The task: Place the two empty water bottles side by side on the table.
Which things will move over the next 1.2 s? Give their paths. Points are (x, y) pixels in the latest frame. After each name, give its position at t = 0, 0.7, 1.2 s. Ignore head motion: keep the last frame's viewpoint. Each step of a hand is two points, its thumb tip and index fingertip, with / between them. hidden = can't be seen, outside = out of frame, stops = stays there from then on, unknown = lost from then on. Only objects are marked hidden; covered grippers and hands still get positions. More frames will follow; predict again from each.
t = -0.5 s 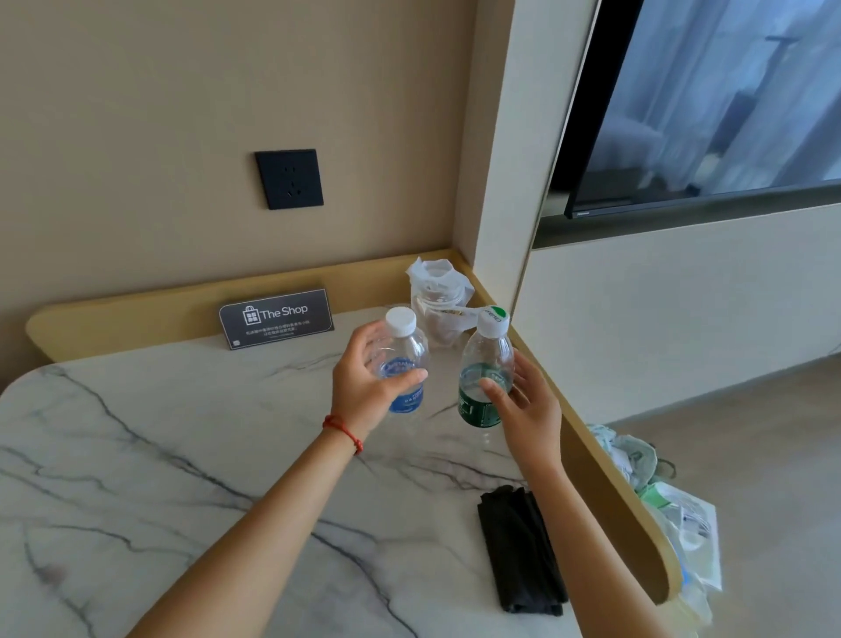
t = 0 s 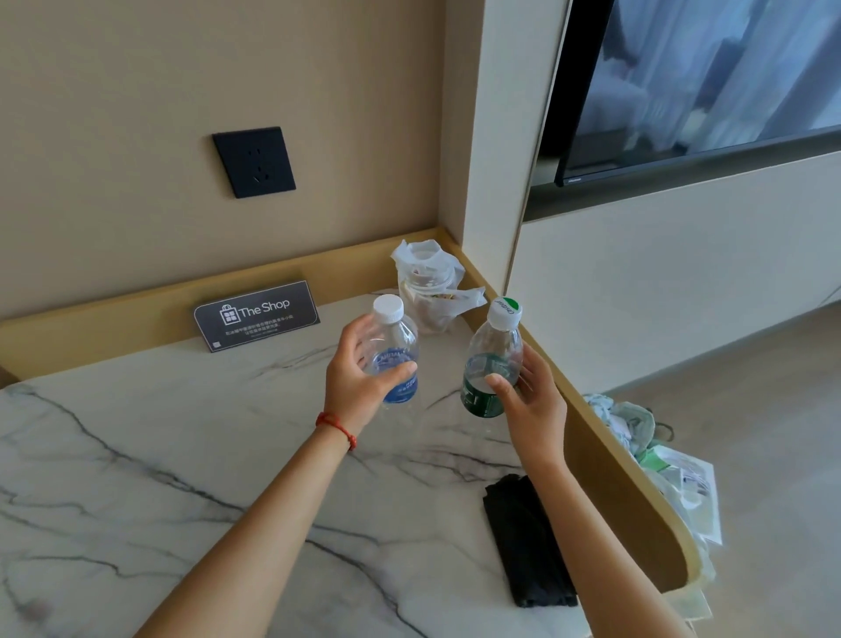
blue-label water bottle: (392, 350) (400, 339) (407, 321)
green-label water bottle: (493, 359) (475, 332) (468, 314)
left hand: (419, 367)/(386, 316) (418, 389)/(401, 358) (427, 368)/(409, 338)
right hand: (487, 375)/(514, 342) (457, 380)/(485, 343) (451, 361)/(478, 323)

